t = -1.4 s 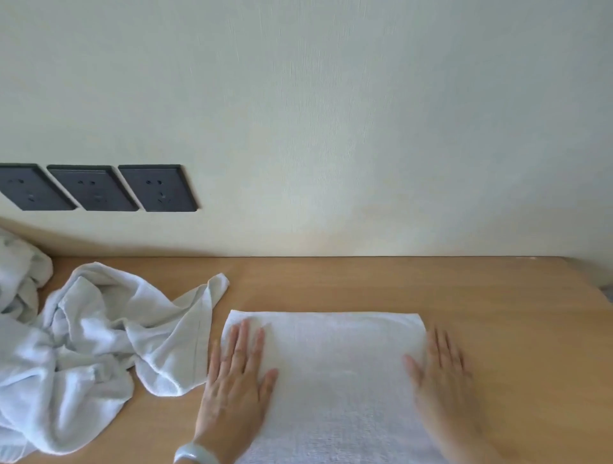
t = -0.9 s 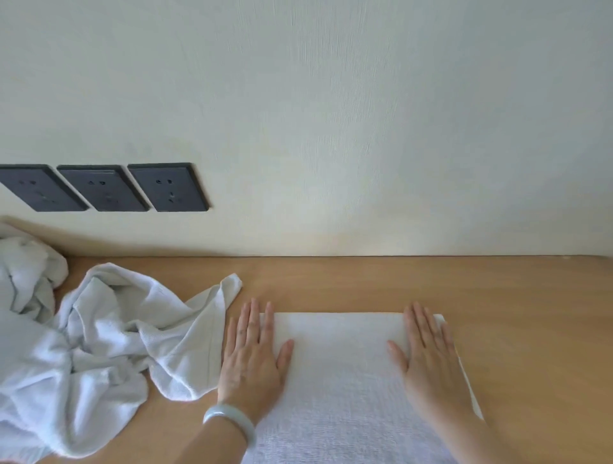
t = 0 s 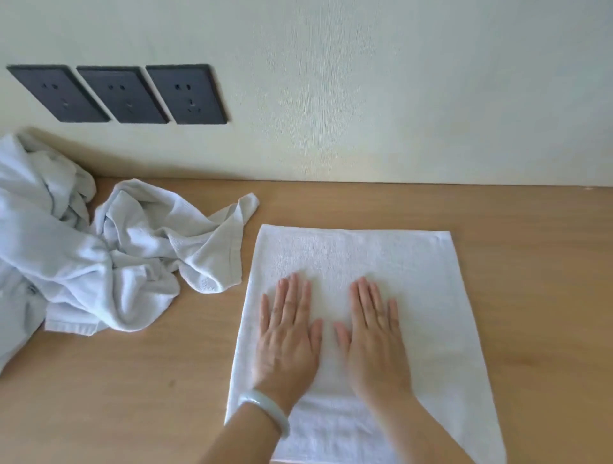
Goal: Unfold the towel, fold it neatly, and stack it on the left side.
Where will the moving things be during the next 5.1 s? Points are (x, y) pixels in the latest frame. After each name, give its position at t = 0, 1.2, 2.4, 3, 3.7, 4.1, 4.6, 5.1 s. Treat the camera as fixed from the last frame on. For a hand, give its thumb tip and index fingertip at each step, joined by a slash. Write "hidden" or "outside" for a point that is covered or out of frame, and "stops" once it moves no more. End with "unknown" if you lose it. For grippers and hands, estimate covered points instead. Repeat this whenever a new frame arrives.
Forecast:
white terry towel: (359, 335) (354, 332) (373, 409) (371, 391) (358, 395) (371, 391) stops
left hand: (313, 319)/(300, 283) outside/(299, 426) (256, 379)/(262, 395) (254, 327)/(250, 348) (254, 312)/(252, 330) (230, 336)/(235, 344) (221, 447)/(213, 424) (267, 377)/(275, 344)
right hand: (341, 321)/(358, 288) outside/(423, 435) (479, 405)/(471, 402) (468, 342)/(464, 346) (440, 345)/(436, 311) (294, 381)/(290, 339) (242, 374)/(244, 328) (279, 362)/(285, 321)

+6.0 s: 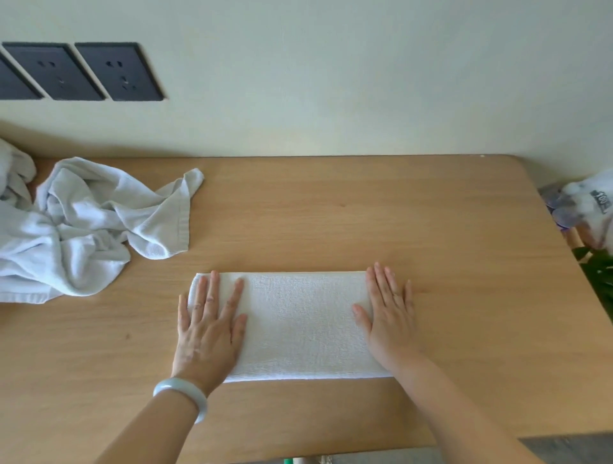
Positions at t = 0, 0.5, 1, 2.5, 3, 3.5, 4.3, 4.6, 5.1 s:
white terry towel: (302, 325) (299, 328) (225, 332) hidden hidden hidden outside outside outside
left hand: (238, 314)/(235, 280) (201, 323)/(177, 330) (87, 336)/(103, 328) unknown
right hand: (359, 302)/(374, 269) (375, 314)/(388, 313) (312, 286)/(311, 286) unknown

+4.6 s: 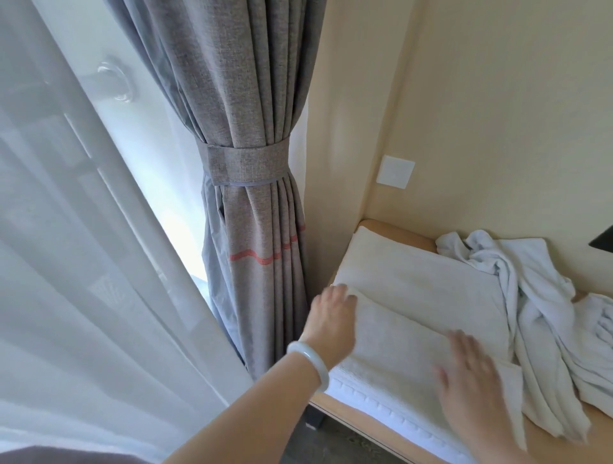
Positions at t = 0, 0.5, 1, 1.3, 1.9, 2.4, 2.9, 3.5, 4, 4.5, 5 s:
white towel with frayed edge: (554, 311) (554, 311) (554, 311) (554, 311) (554, 311) (554, 311) (573, 348) outside outside outside outside
left hand: (346, 314)/(351, 291) (368, 341)/(364, 307) (374, 333)/(365, 300) (382, 330)/(373, 300) (389, 330)/(373, 310) (587, 364)/(557, 346) (590, 348)/outside outside outside outside outside
right hand: (441, 369)/(463, 347) (431, 367)/(440, 359) (463, 376)/(478, 355) (461, 369)/(479, 350) (501, 376)/(498, 349) outside outside outside outside outside unknown

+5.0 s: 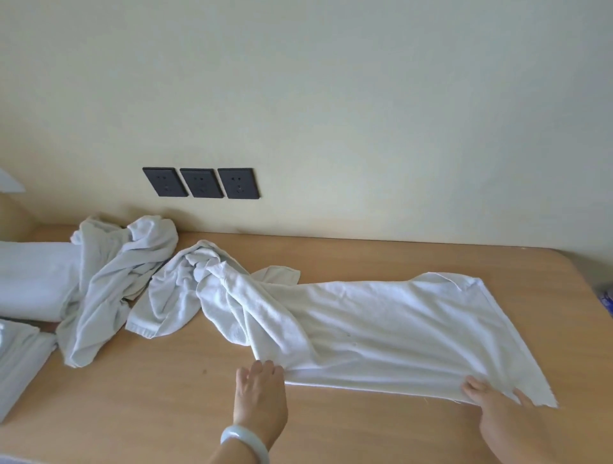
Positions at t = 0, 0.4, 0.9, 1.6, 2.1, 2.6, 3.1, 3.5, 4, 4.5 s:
white towel with frayed edge: (354, 330) (351, 341) (347, 333) (373, 332) (366, 348) (373, 355) (369, 360) (372, 371) (379, 291) (369, 275)
left hand: (264, 425)/(276, 410) (272, 337)/(262, 338) unknown

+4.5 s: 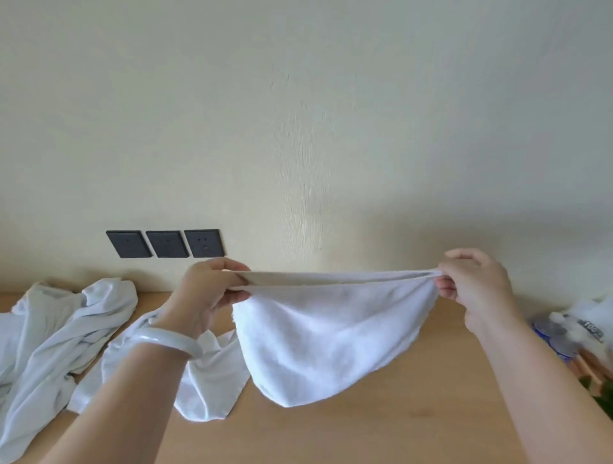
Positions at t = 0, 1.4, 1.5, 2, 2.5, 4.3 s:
white towel with frayed edge: (326, 325) (338, 294) (331, 334) (335, 409) (330, 390) (330, 390)
left hand: (242, 288)/(249, 277) (246, 303)/(247, 293) (247, 376)/(248, 367) outside (245, 393)/(244, 369) (272, 380)/(271, 366)
right hand: (445, 267)/(446, 258) (433, 298)/(433, 295) (423, 365)/(422, 361) outside (327, 417)/(328, 395) (272, 315)/(270, 305)

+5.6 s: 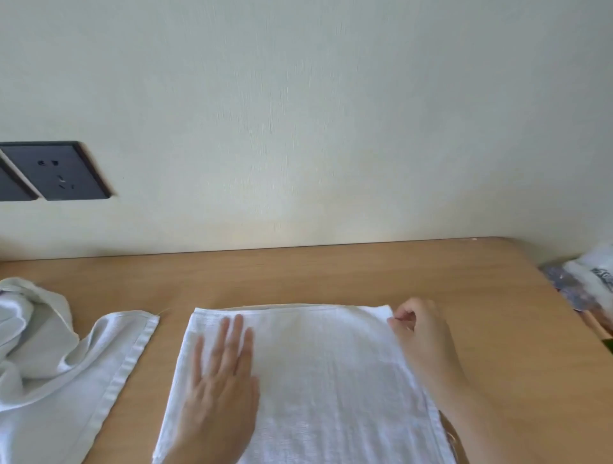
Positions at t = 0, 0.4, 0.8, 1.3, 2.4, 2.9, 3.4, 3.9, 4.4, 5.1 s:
white towel with frayed edge: (302, 402) (305, 408) (308, 404) (306, 403) (300, 396) (294, 393) (304, 403) (296, 425) (303, 432) (305, 430)
left hand: (253, 373)/(245, 334) (292, 350)/(285, 315) (290, 351)/(283, 319) (289, 356)/(284, 319) (207, 325)/(210, 318) (194, 316)/(186, 311) (205, 333)/(180, 345) (174, 344)/(168, 369) (190, 381)/(174, 390) outside
right hand: (391, 325)/(395, 326) (408, 352)/(387, 336) (381, 339)/(384, 341) (391, 314)/(403, 317) (376, 293)/(383, 311) (387, 299)/(389, 317) (407, 324)/(418, 316) (408, 344)/(413, 347) (416, 339)/(420, 348) (433, 393)/(440, 409)

